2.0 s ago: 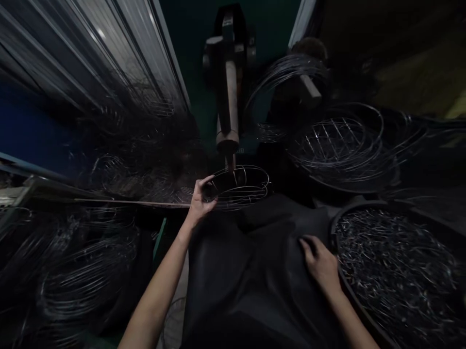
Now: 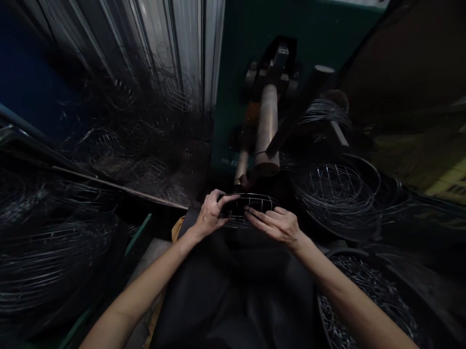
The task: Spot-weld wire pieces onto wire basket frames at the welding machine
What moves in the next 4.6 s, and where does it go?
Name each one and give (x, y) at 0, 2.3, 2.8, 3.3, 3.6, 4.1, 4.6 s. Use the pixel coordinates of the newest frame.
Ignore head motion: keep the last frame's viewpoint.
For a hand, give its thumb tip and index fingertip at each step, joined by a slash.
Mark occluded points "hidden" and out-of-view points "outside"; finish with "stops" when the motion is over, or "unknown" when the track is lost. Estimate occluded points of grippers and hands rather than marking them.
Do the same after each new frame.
round wire basket frame: (248, 209) hidden (245, 223) stops
short metal wire piece: hidden hidden hidden (292, 243) (245, 219) (240, 216) (245, 222)
right hand: (256, 217)/(246, 215) (322, 294)/(325, 295) unknown

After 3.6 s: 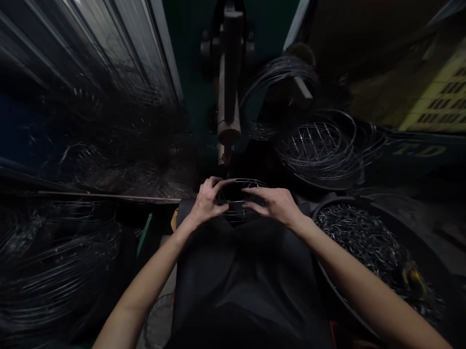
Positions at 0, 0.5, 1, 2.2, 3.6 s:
round wire basket frame: (242, 198) (239, 199) (239, 199) (244, 189) (244, 188)
left hand: (225, 203)/(233, 181) (223, 204)/(227, 183) (222, 209)/(225, 188) (229, 204)/(234, 185) (228, 201)/(233, 179)
right hand: (247, 201)/(243, 192) (247, 202)/(237, 198) (242, 205)/(239, 201) (250, 197)/(250, 197) (250, 186)/(249, 188)

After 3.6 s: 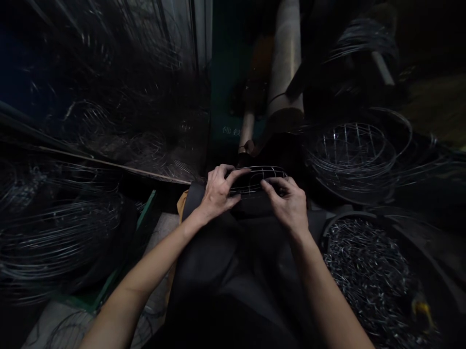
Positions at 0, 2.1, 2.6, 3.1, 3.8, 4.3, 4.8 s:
round wire basket frame: (256, 181) (245, 172) (250, 216) (246, 198) (249, 194) (252, 181) (252, 169)
short metal wire piece: hidden hidden hidden (285, 224) (241, 187) (246, 177) (248, 168)
left hand: (236, 191)/(247, 169) (223, 179)/(222, 157) (229, 200)/(226, 180) (230, 195)/(227, 175) (231, 196)/(240, 176) (232, 189)/(239, 167) (235, 179)/(240, 159)

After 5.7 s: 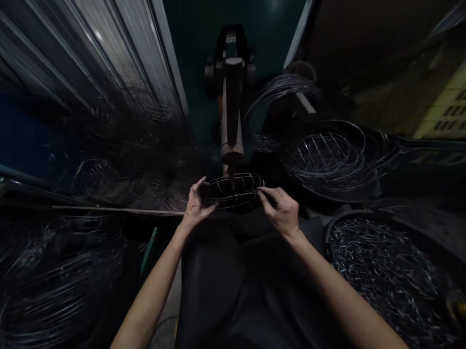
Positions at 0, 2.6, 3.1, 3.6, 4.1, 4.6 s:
round wire basket frame: (232, 191) (246, 219) (243, 217) (244, 211) (243, 201) (243, 200)
left hand: (217, 203)/(204, 178) (228, 224)/(226, 205) (233, 222)/(234, 202) (227, 216)/(229, 197) (230, 213)/(230, 194) (231, 211)/(231, 192)

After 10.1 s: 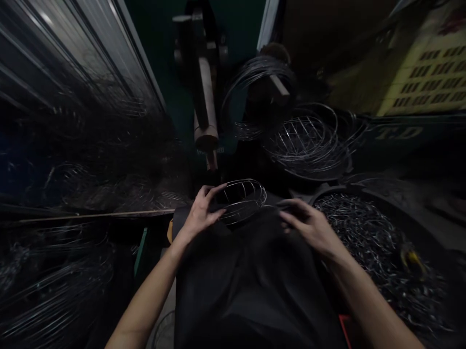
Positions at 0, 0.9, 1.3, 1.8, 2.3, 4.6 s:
round wire basket frame: (237, 200) (238, 198) (236, 190) (234, 184) (231, 179) hidden
short metal wire piece: (272, 206) (232, 190) (232, 188) (230, 185) (227, 181) hidden
left hand: (227, 208)/(225, 184) (225, 208)/(223, 183) (221, 206)/(221, 182) (221, 200)/(219, 179) (219, 194)/(218, 176) (210, 222)/(212, 205)
right hand: (302, 213)/(301, 209) (244, 199)/(233, 198) (243, 198)/(233, 195) (242, 194)/(231, 192) (239, 191)/(224, 186) (347, 223)/(345, 233)

